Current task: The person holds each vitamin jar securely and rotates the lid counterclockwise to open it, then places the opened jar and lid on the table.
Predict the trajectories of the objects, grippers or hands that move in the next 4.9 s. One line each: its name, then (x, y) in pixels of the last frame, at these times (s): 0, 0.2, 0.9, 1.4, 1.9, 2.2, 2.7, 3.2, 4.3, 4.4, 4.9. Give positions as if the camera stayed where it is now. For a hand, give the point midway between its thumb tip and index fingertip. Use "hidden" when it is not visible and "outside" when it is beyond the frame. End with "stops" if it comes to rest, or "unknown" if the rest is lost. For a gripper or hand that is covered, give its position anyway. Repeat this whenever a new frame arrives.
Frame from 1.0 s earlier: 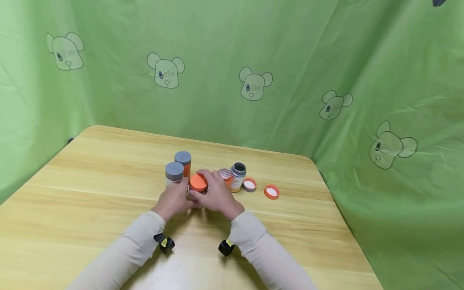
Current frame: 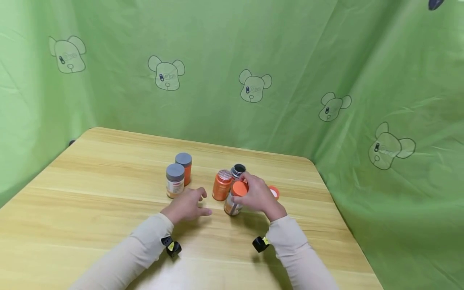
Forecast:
gray vitamin jar with white label and foil seal: (233, 204) (232, 202) (229, 196) (237, 195) (224, 198) (219, 199) (219, 198) stops
orange screw lid: (239, 188) (238, 186) (234, 181) (241, 180) (235, 187) (230, 189) (230, 189) (232, 187) (230, 188) (230, 188) (227, 190)
orange vitamin jar with foil seal: (222, 186) (222, 186) (217, 181) (219, 176) stops
left hand: (220, 204) (220, 204) (219, 203) (219, 203) (230, 198) (235, 195) (233, 201) (230, 199) stops
right hand: (247, 190) (245, 187) (241, 182) (249, 180) (243, 187) (237, 188) stops

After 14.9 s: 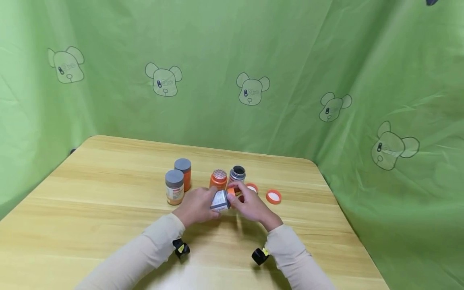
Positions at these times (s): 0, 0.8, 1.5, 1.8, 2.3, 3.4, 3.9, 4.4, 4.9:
gray vitamin jar with white label and foil seal: (219, 201) (220, 201) (220, 201) (219, 199) (217, 197) (213, 194) (210, 195) (210, 194) (207, 192)
orange screw lid: (231, 193) (231, 194) (233, 194) (235, 193) (238, 192) (258, 192) (272, 191) (288, 192) (292, 199)
left hand: (230, 203) (230, 204) (229, 204) (229, 202) (229, 199) (224, 195) (223, 190) stops
right hand: (239, 189) (238, 192) (241, 191) (242, 190) (244, 189) (269, 195) (281, 196) (297, 197) (302, 205)

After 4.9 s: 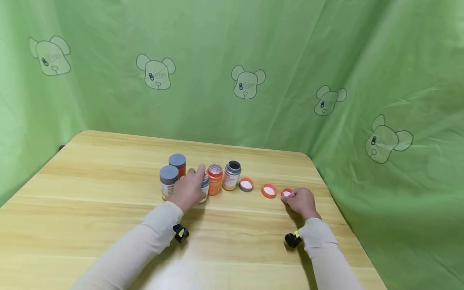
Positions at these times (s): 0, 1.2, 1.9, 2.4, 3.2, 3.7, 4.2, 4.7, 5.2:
gray vitamin jar with white label and foil seal: (203, 188) (206, 186) (205, 186) (207, 186) (206, 180) (206, 179) (206, 178) stops
orange screw lid: (287, 193) (276, 188) stops
orange screw lid: (269, 190) (262, 187) stops
left hand: (217, 183) (217, 182) (217, 182) (217, 181) (217, 177) (222, 177) (219, 163) (195, 164) (183, 172)
right hand: (297, 199) (286, 194) (284, 192) (284, 193) (282, 192) (282, 191) (284, 189) (281, 181) (266, 177)

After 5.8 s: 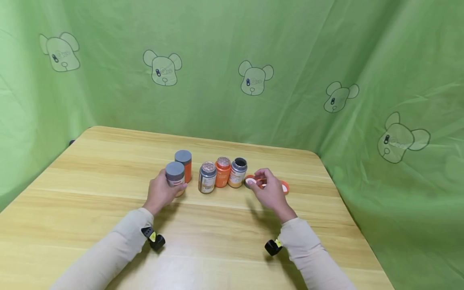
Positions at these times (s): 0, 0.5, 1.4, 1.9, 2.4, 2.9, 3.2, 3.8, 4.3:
gray vitamin jar with white and yellow label: (175, 182) (180, 181) (209, 186) (216, 190) (219, 193) stops
gray screw lid: (175, 170) (182, 171) (219, 181) (226, 186) (228, 188) stops
left hand: (191, 177) (197, 178) (226, 188) (233, 192) (236, 194) (234, 195) stops
right hand: (262, 178) (260, 177) (247, 175) (239, 179) (237, 183) stops

